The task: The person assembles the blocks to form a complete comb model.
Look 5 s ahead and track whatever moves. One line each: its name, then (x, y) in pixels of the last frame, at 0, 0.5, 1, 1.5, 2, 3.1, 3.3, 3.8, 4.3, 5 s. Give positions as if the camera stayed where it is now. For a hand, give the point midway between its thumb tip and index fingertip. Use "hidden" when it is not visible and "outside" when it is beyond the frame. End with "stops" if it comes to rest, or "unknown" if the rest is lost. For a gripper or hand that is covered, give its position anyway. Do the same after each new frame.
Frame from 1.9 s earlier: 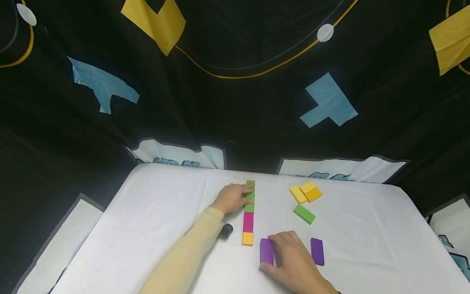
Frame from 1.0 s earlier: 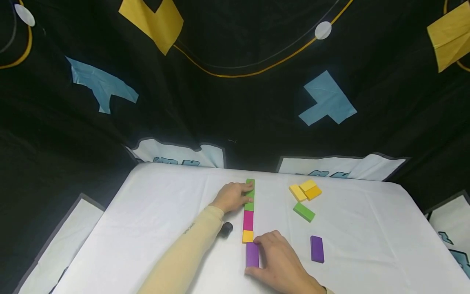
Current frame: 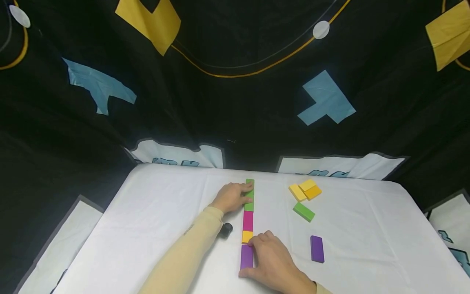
right hand: (238, 258) (242, 260) (243, 260) (243, 258) (242, 257) (285, 235) (294, 232) (306, 234) (310, 238) (306, 245)

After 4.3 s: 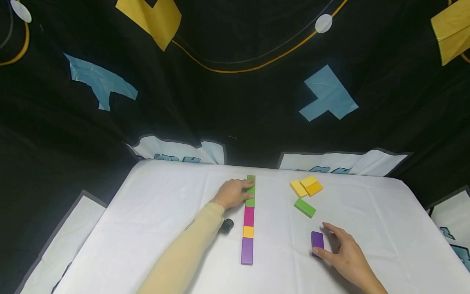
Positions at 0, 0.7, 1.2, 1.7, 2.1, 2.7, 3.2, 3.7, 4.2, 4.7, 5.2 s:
purple rectangular block: (318, 244) (317, 244) (318, 244) (316, 244) (310, 243) (286, 254) (268, 265) (255, 274) (249, 279) (247, 280) (246, 282)
right hand: (311, 234) (306, 241) (307, 242) (307, 241) (300, 241) (276, 252) (258, 264) (245, 271) (239, 275) stops

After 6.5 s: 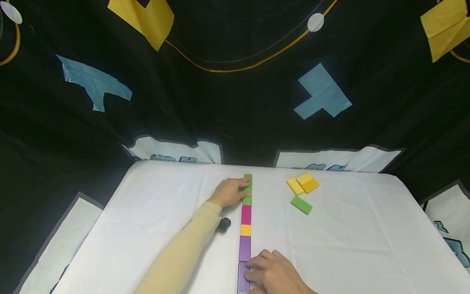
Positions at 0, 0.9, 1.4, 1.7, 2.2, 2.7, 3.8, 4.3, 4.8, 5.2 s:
green rectangular block: (301, 205) (301, 205) (301, 205) (301, 205) (301, 205) (301, 204) (298, 205) (293, 199) (281, 185) (273, 181)
right hand: (239, 281) (239, 279) (243, 271) (267, 234) (289, 206) (296, 202) (292, 205) (285, 198) (275, 185) (267, 180)

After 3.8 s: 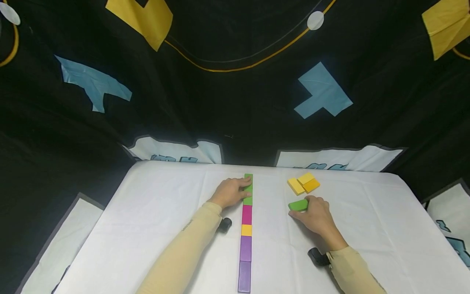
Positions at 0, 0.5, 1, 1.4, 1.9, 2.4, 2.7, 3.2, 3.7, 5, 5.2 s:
green rectangular block: (299, 205) (293, 198) (282, 185) (274, 180) (269, 177) (265, 177) (264, 178) stops
right hand: (293, 205) (286, 198) (276, 185) (268, 180) (262, 178) (259, 180) (260, 177) stops

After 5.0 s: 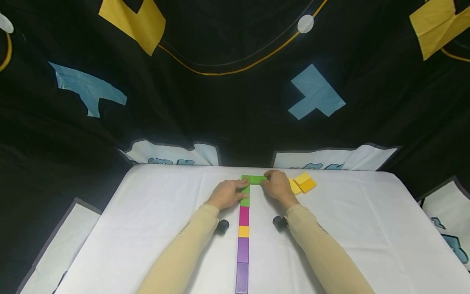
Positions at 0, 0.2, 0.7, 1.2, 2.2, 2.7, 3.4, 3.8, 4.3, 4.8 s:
light yellow rectangular block: (294, 186) (294, 186) (293, 186) (293, 187) (290, 189) (291, 192) (292, 192) (291, 193) (291, 192) (285, 190)
right hand: (258, 178) (258, 178) (270, 176) (281, 185) (280, 190) (282, 190) (288, 191) (284, 198) (284, 197) (280, 189)

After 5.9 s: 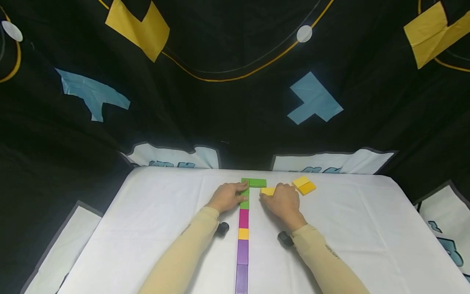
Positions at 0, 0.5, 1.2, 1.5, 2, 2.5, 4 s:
light yellow rectangular block: (269, 192) (264, 192) (260, 193) stops
right hand: (264, 194) (258, 195) (253, 196) (256, 193) (260, 191) (258, 191) (290, 177)

